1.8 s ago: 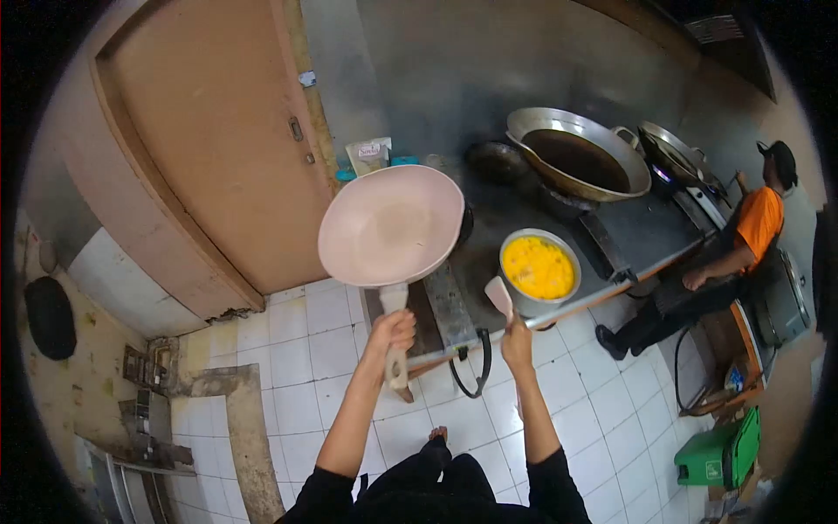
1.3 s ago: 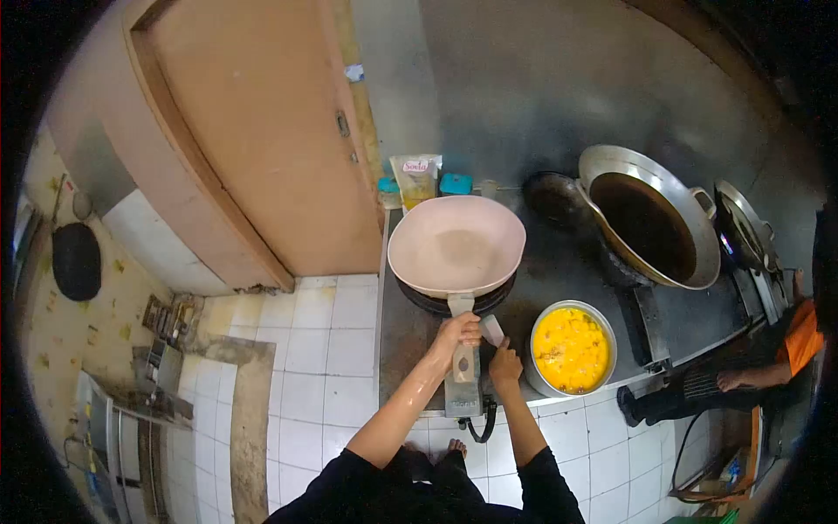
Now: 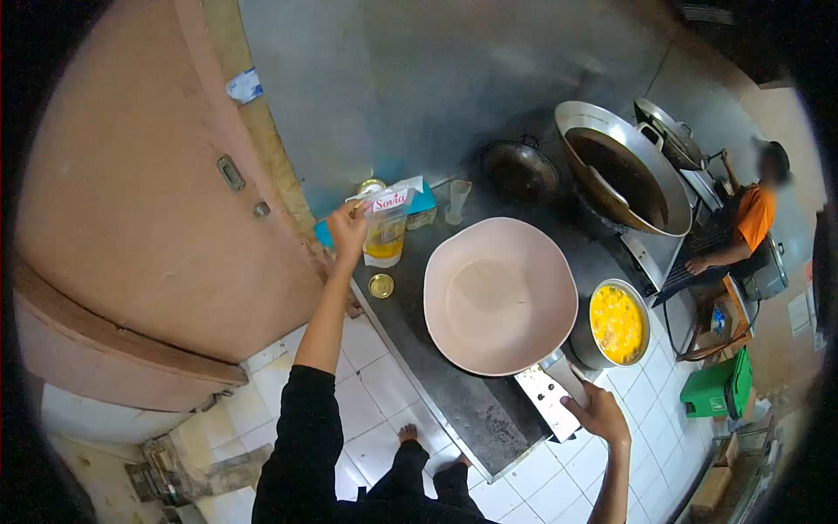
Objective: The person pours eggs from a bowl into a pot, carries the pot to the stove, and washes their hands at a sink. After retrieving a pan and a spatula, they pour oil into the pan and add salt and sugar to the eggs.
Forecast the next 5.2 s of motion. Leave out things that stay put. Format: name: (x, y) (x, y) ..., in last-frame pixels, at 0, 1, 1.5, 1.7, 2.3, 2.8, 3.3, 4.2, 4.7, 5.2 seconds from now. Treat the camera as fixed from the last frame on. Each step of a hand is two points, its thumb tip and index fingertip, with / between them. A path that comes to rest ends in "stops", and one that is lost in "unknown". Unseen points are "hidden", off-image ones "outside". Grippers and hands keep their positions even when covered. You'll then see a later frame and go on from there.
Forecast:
pink frying pan: (500, 297) (505, 298) (505, 298) (505, 298) (505, 298) (505, 298) (505, 298) (502, 302) (534, 303) (573, 282)
Sovia cooking oil pouch: (385, 225) (442, 347) (469, 339) (466, 332) (414, 281) (430, 328) (482, 159) (455, 157) stops
left hand: (365, 202)/(363, 201) (499, 264)/(482, 270) (546, 253)/(527, 253) (545, 245)/(528, 242) (496, 210)/(476, 210) (504, 255)/(485, 250) (475, 67)/(465, 76) (442, 132)/(435, 126) (343, 215)/(348, 203) (294, 282)/(298, 270)
right hand: (565, 400)/(577, 392) (430, 360)/(432, 333) (474, 345)/(448, 331) (471, 336)/(444, 326) (418, 284)/(399, 275) (432, 331)/(415, 320) (507, 296)/(525, 272) (555, 385)/(567, 401) (612, 375)/(621, 397) (593, 408)/(590, 425)

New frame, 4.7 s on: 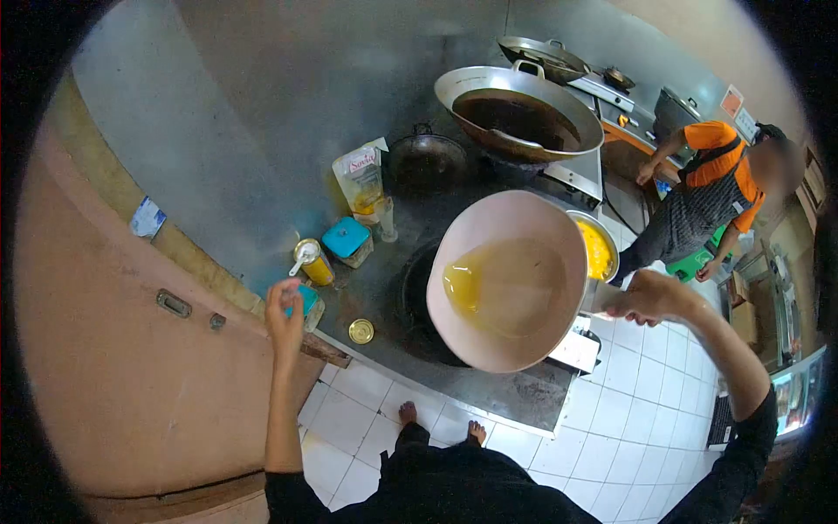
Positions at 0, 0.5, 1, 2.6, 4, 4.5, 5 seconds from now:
pink frying pan: (507, 282) (525, 241) (417, 251) (479, 271) (475, 290) stops
clear square seasoning container: (312, 313) (312, 313) (312, 313) (312, 313) (312, 313) (300, 321) (289, 345)
blue square lid: (304, 300) (304, 300) (304, 300) (304, 300) (304, 300) (312, 293) (348, 302)
left hand: (296, 292)/(295, 279) (288, 374)/(284, 362) (275, 379)/(273, 367) (303, 381)/(303, 376) (319, 323)/(277, 308) (313, 326)/(278, 309) (300, 359)/(257, 326)
right hand: (606, 306)/(622, 317) (603, 337)/(608, 349) (522, 351)/(533, 369) (572, 345)/(581, 361) (332, 339)/(322, 320) (312, 300)/(307, 288) (302, 328)/(298, 323)

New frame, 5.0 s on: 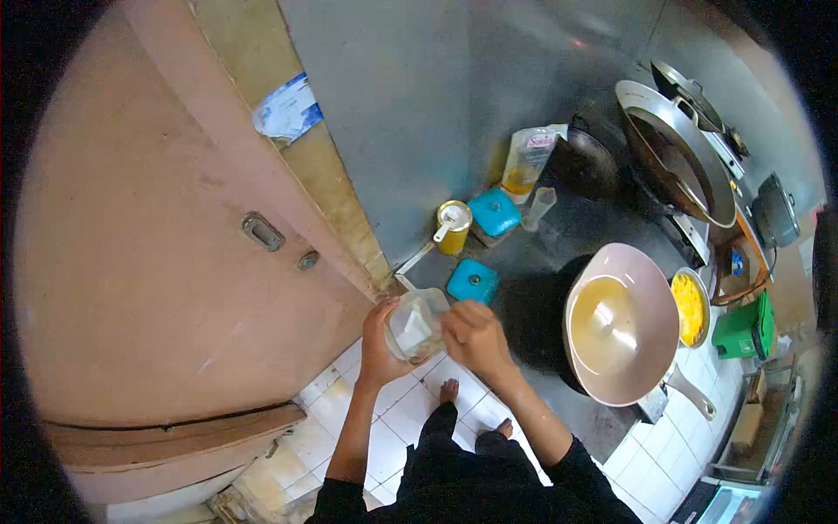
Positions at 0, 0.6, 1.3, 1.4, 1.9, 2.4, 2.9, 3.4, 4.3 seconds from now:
clear square seasoning container: (416, 326) (475, 372) (550, 441) (575, 453) (609, 463) (582, 417) (579, 407) stops
left hand: (427, 347)/(390, 298) (463, 397)/(477, 333) (542, 461)/(562, 416) (568, 472)/(585, 435) (599, 480)/(613, 447) (573, 436)/(577, 392) (540, 422)/(546, 400) outside outside
right hand: (453, 318)/(451, 311) (470, 365)/(465, 358) (572, 448)/(572, 437) (600, 461)/(602, 452) (633, 462)/(637, 460) (606, 430)/(610, 430) (617, 476)/(613, 481) outside outside

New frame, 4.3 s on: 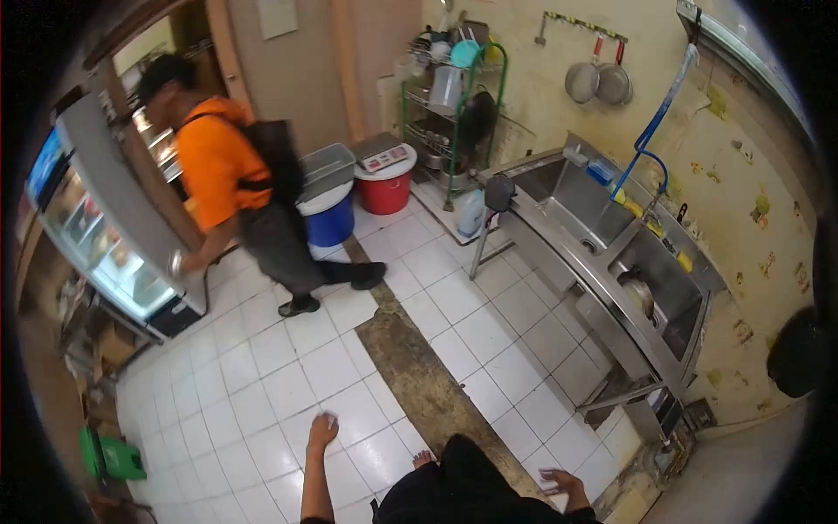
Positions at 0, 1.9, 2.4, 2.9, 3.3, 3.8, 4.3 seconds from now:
large translucent plastic jug: hidden (404, 59) (396, 72) (384, 92) (370, 118) (277, 381) outside

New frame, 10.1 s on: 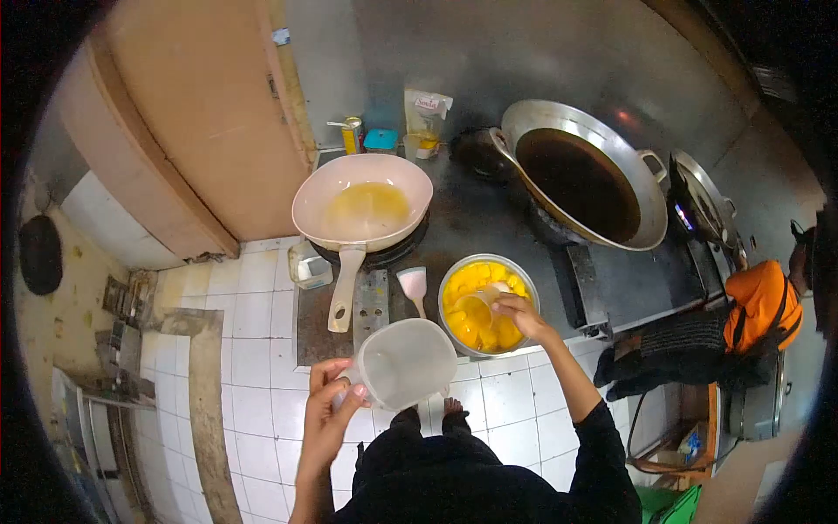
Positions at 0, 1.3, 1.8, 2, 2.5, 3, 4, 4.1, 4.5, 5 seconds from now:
large translucent plastic jug: (403, 365) (420, 316) (423, 325) (419, 323) (424, 313) (417, 320) (417, 315) (416, 313) (417, 310) (422, 317)
small clear measuring cup: (482, 305) (520, 282) (503, 277) (484, 266) (488, 279) (494, 296) (512, 282) (521, 273) (507, 288) (485, 291)
left hand: (363, 387)/(366, 393) (430, 323)/(422, 327) (442, 311)/(433, 310) (431, 305)/(421, 303) (416, 310)/(406, 310) (409, 319)/(398, 319) (411, 313)/(400, 317) (411, 310)/(400, 313) (414, 305)/(404, 306) (422, 308)/(414, 306)
right hand: (494, 306)/(493, 308) (555, 269)/(558, 290) (480, 304)/(487, 302) (469, 319)/(475, 311) (508, 282)/(509, 287) (481, 321)/(487, 317) (547, 276)/(547, 286) (558, 269)/(557, 280) (543, 278)/(545, 292) (489, 287)/(499, 293)

